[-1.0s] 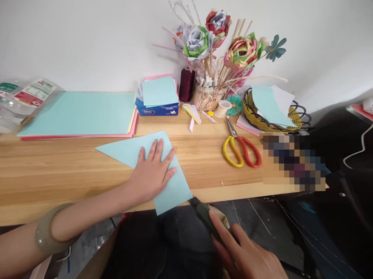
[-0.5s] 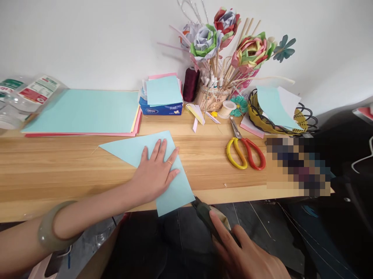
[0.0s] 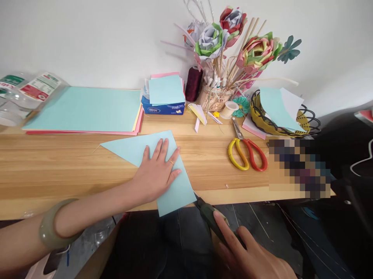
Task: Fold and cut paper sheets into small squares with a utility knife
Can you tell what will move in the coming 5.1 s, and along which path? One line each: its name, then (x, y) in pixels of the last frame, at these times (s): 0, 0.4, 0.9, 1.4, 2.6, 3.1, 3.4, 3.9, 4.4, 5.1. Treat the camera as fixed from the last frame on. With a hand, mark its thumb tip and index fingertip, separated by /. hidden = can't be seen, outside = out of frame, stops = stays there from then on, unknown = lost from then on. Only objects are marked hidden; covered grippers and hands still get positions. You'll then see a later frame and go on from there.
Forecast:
dark green utility knife: (212, 219) (211, 215) (211, 211) (208, 204) (200, 181) (196, 168) (193, 160) (190, 150) (198, 128) (204, 133)
light blue folded paper sheet: (164, 166) hidden hidden hidden hidden (165, 167) (166, 167) (165, 168) (164, 165) (159, 160)
right hand: (228, 242)/(213, 213) (227, 237)/(214, 209) (226, 232)/(214, 203) (224, 225)/(212, 198) (211, 192)/(203, 172) (203, 175)/(197, 160) (200, 167)/(194, 153) (194, 157)/(189, 141) (194, 144)/(191, 129) unknown

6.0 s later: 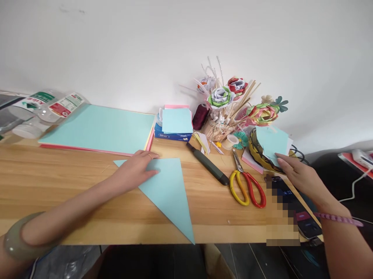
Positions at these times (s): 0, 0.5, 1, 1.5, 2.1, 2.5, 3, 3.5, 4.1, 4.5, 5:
light blue folded paper sheet: (165, 189) (165, 188) (165, 188) (163, 184) (146, 225) (140, 228) (164, 214) (175, 186) (206, 156) (172, 191) (172, 188)
left hand: (156, 169)/(159, 159) (158, 173)/(162, 158) (158, 174)/(162, 159) (156, 174)/(156, 157) (124, 212)/(118, 215) (120, 224)/(118, 231) (131, 213)/(150, 197) (142, 189)/(137, 203) (126, 149)/(133, 156) (136, 205)/(140, 210) (140, 183)/(141, 169)
right hand: (278, 160)/(275, 158) (266, 165)/(269, 150) (204, 196)/(200, 184) (192, 210)/(191, 188) (194, 248)/(183, 219) (167, 259)/(148, 247) (211, 220)/(187, 203) (201, 197)/(201, 205) (239, 164)/(236, 162) (209, 211)/(201, 213) (203, 199)/(200, 185)

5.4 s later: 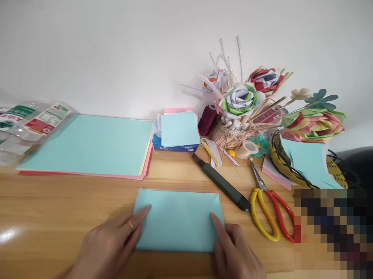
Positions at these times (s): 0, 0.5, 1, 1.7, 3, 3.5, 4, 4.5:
left hand: (138, 223)/(147, 206) (131, 224)/(145, 204) (128, 224)/(145, 202) (119, 227)/(139, 204) (117, 229)/(139, 202) (138, 212)/(138, 218) (176, 226)/(183, 225) (177, 224)/(194, 218)
right hand: (221, 237)/(212, 215) (223, 236)/(221, 207) (224, 235)/(222, 208) (223, 236)/(221, 208) (222, 236)/(215, 211) (223, 223)/(215, 212) (223, 225)/(215, 213) (219, 222)/(215, 211)

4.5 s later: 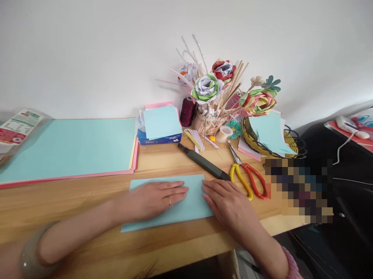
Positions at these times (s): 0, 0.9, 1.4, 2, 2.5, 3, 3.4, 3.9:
dark green utility knife: (203, 162) (203, 162) (203, 162) (203, 162) (203, 162) (203, 162) (203, 164) (225, 186)
light blue folded paper sheet: (169, 201) (169, 201) (166, 200) (166, 203) (168, 203) (169, 201) (153, 218) (170, 190)
left hand: (171, 204)/(185, 197) (175, 223)/(186, 186) (155, 242)/(170, 222) (85, 255)/(122, 243) (150, 207)/(167, 193) (155, 218)/(168, 194) (148, 235)/(163, 218) (182, 194)/(181, 177)
right hand: (204, 193)/(202, 186) outside/(202, 207) outside/(188, 214) outside/(187, 216) outside/(154, 226) (211, 252)/(207, 209) (212, 179)/(212, 165) (236, 203)/(236, 190)

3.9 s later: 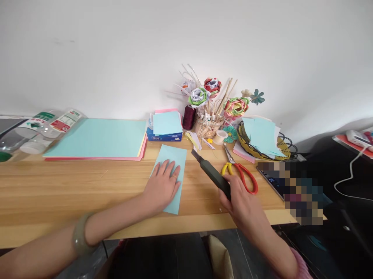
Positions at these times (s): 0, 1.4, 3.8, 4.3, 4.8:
dark green utility knife: (214, 176) (199, 243) hidden (200, 228) (199, 216)
light blue folded paper sheet: (168, 177) (165, 178) (162, 184) stops
left hand: (178, 181)/(179, 168) (167, 214)/(175, 192) (180, 189)/(178, 167) (179, 188)/(178, 167) (177, 185)/(177, 166)
right hand: (222, 188)/(223, 179) (223, 272)/(203, 241) unknown

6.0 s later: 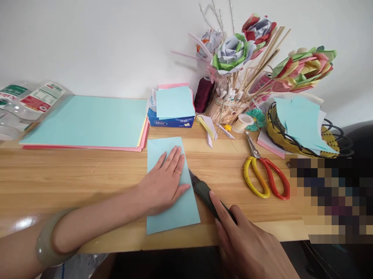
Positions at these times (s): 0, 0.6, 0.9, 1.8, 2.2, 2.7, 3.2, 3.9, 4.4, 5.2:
dark green utility knife: (209, 198) (205, 187) (203, 180) (199, 160) (213, 147) (227, 155) stops
light blue folded paper sheet: (170, 184) (170, 183) (170, 184) (171, 184) (170, 184) (175, 200) (181, 211) (182, 191) (185, 190) (196, 188)
light blue rectangular half sheet: hidden hidden hidden hidden hidden (165, 182) (113, 155) (101, 168) stops
left hand: (189, 184)/(184, 157) (190, 183)/(184, 157) (191, 184)/(184, 157) (191, 185)/(185, 157) (189, 185)/(185, 158) (177, 176)/(184, 155) (128, 142)/(135, 120) (156, 207)/(162, 206) (169, 176)/(169, 166) (178, 174)/(170, 172)
right hand: (223, 221)/(213, 193) (220, 206)/(210, 182) (216, 195)/(207, 174) (206, 172)/(200, 153) (219, 160)/(215, 144) (192, 225)/(190, 188) (207, 246)/(192, 227) (199, 181)/(194, 157) (198, 179)/(203, 163) (210, 169)/(207, 174)

